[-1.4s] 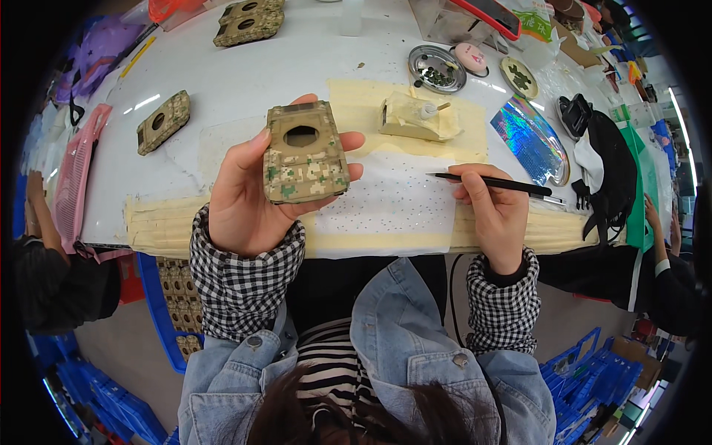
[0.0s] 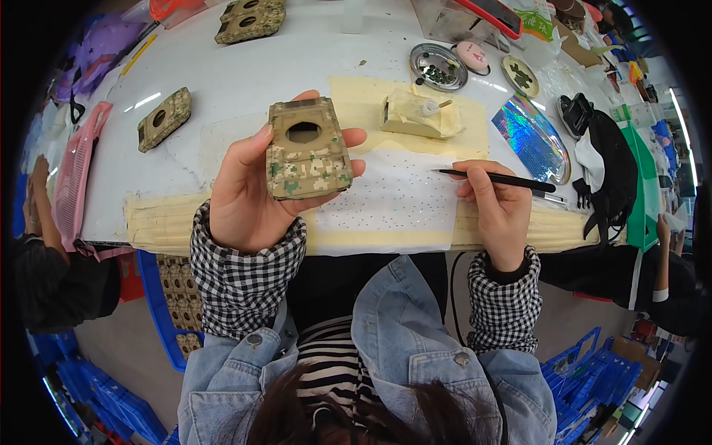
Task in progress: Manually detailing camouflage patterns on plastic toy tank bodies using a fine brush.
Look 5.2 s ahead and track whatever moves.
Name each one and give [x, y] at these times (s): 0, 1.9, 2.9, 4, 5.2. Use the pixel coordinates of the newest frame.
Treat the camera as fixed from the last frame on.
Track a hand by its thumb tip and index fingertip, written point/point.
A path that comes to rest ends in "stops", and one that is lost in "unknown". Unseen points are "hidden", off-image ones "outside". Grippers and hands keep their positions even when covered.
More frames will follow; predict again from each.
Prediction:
black tweezers: [496, 178] [495, 179] [494, 181] [443, 162] [454, 165]
right hand: [471, 169]/[458, 168] [470, 170]/[458, 169] [463, 170]/[439, 157] [388, 155]/[370, 141] unknown

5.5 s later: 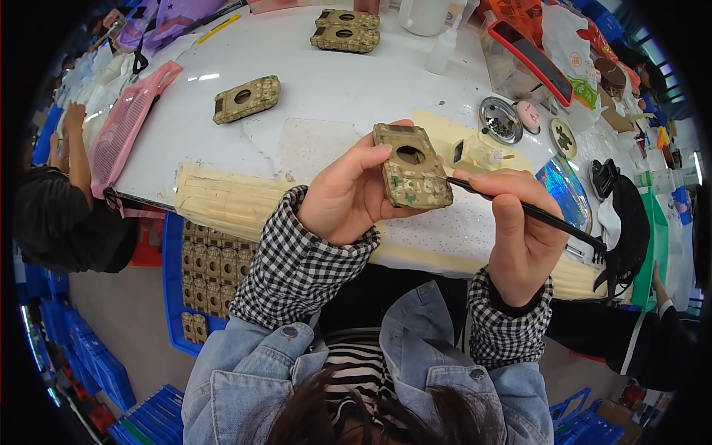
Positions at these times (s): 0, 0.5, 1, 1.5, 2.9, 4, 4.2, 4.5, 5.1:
camouflage toy tank body: [413, 167] [428, 191] [431, 202] [430, 202] [427, 204] [440, 200] [440, 199] stops
black tweezers: [525, 209] [534, 233] [531, 255] [529, 257] [528, 258] [540, 254] [539, 253] [538, 252] [536, 246]
left hand: [379, 140]/[412, 124] [409, 191]/[419, 134] [419, 218]/[423, 144] [418, 219]/[421, 144] [418, 222]/[423, 144] [403, 165]/[430, 146] [403, 164]/[429, 145] unknown
right hand: [486, 195]/[478, 178] [490, 225]/[482, 210] [480, 247]/[478, 230] [473, 248]/[475, 230] [481, 250]/[478, 229] [494, 240]/[490, 220] unknown

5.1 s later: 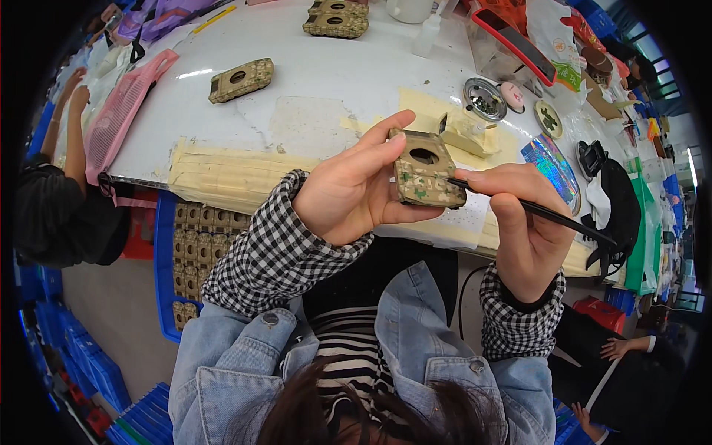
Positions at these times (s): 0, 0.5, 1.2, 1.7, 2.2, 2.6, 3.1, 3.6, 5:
camouflage toy tank body: [427, 169] [416, 153] [407, 140] [411, 145] [409, 147] stops
black tweezers: [531, 207] [564, 190] [530, 162] [508, 135] [505, 137] [504, 137] [505, 138] [504, 140] [513, 159]
small thin applicator stick: [489, 127] [489, 127] hidden hidden hidden hidden hidden hidden [463, 137]
left hand: [389, 134]/[418, 119] [373, 117]/[405, 106] [370, 108]/[395, 103] stops
right hand: [483, 199]/[480, 178] [553, 164]/[545, 152] [491, 154]/[493, 128] [474, 132]/[455, 119] [466, 134]/[451, 122] [467, 136]/[451, 125] [466, 135]/[449, 127] [465, 137]/[446, 129] [484, 131]/[479, 127]

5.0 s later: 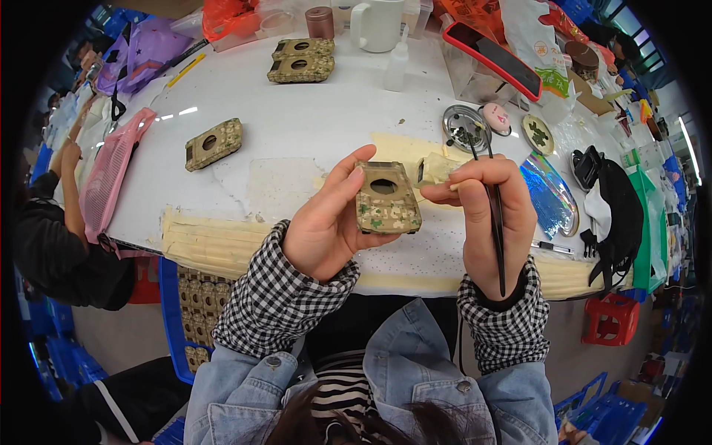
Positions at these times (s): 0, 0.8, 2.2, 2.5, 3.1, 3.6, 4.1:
camouflage toy tank body: [387, 197] [392, 195] [366, 180] stops
black tweezers: [494, 209] [487, 207] [515, 233] stops
small thin applicator stick: [443, 184] [437, 185] [476, 169] stops
left hand: [347, 167]/[373, 152] [354, 165]/[378, 149] [330, 160]/[368, 142] stops
right hand: [461, 183]/[457, 177] [453, 179]/[449, 178] [499, 227]/[486, 226] stops

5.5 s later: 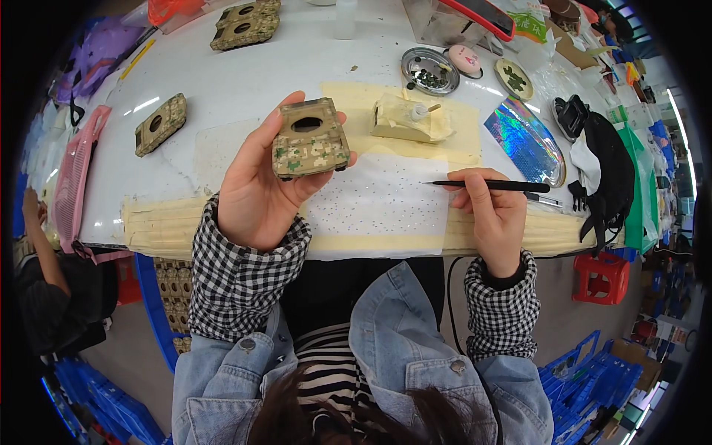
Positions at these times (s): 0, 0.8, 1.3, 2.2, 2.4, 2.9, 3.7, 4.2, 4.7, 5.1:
black tweezers: [489, 185] [489, 160] [458, 147] [456, 151] [456, 151] [457, 161] [456, 158] [454, 157] [523, 141] [547, 156]
right hand: [469, 176]/[454, 178] [478, 147]/[438, 141] [432, 137]/[396, 134] [421, 146]/[394, 135] [429, 140]/[396, 137] [412, 155]/[393, 138] [417, 151]/[393, 138] [414, 151]/[392, 137] [517, 129]/[467, 101] [525, 123]/[514, 118]

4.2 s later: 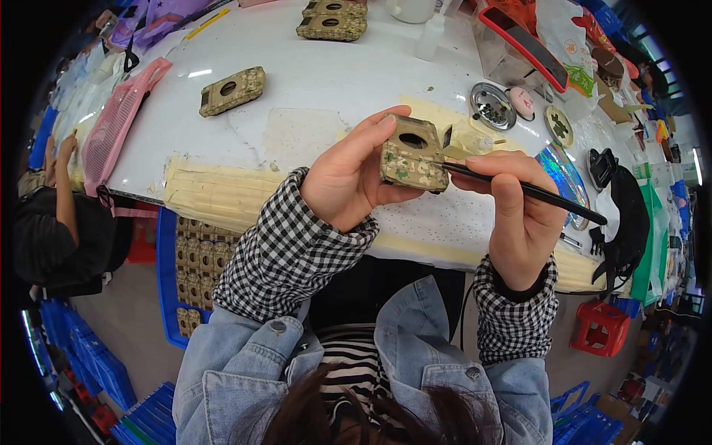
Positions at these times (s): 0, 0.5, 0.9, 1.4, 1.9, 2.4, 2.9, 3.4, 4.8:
camouflage toy tank body: [413, 154] [412, 154] [406, 152] [399, 152] [405, 157] [404, 157] [403, 157] [371, 127] hidden
black tweezers: [522, 187] [572, 185] [582, 200] [526, 170] [519, 179] [511, 175] [523, 172] [526, 164] [474, 198]
small thin applicator stick: [498, 142] [498, 142] [498, 142] [500, 143] [465, 147] [451, 147] [469, 148] [499, 135] [500, 142]
right hand: [493, 176]/[476, 160] [570, 174]/[536, 145] [570, 170]/[561, 164] [502, 146]/[508, 138] [484, 146]/[478, 143] [473, 144]/[468, 144] [492, 138]/[481, 138] [508, 133]/[516, 131] [444, 194]/[441, 188]

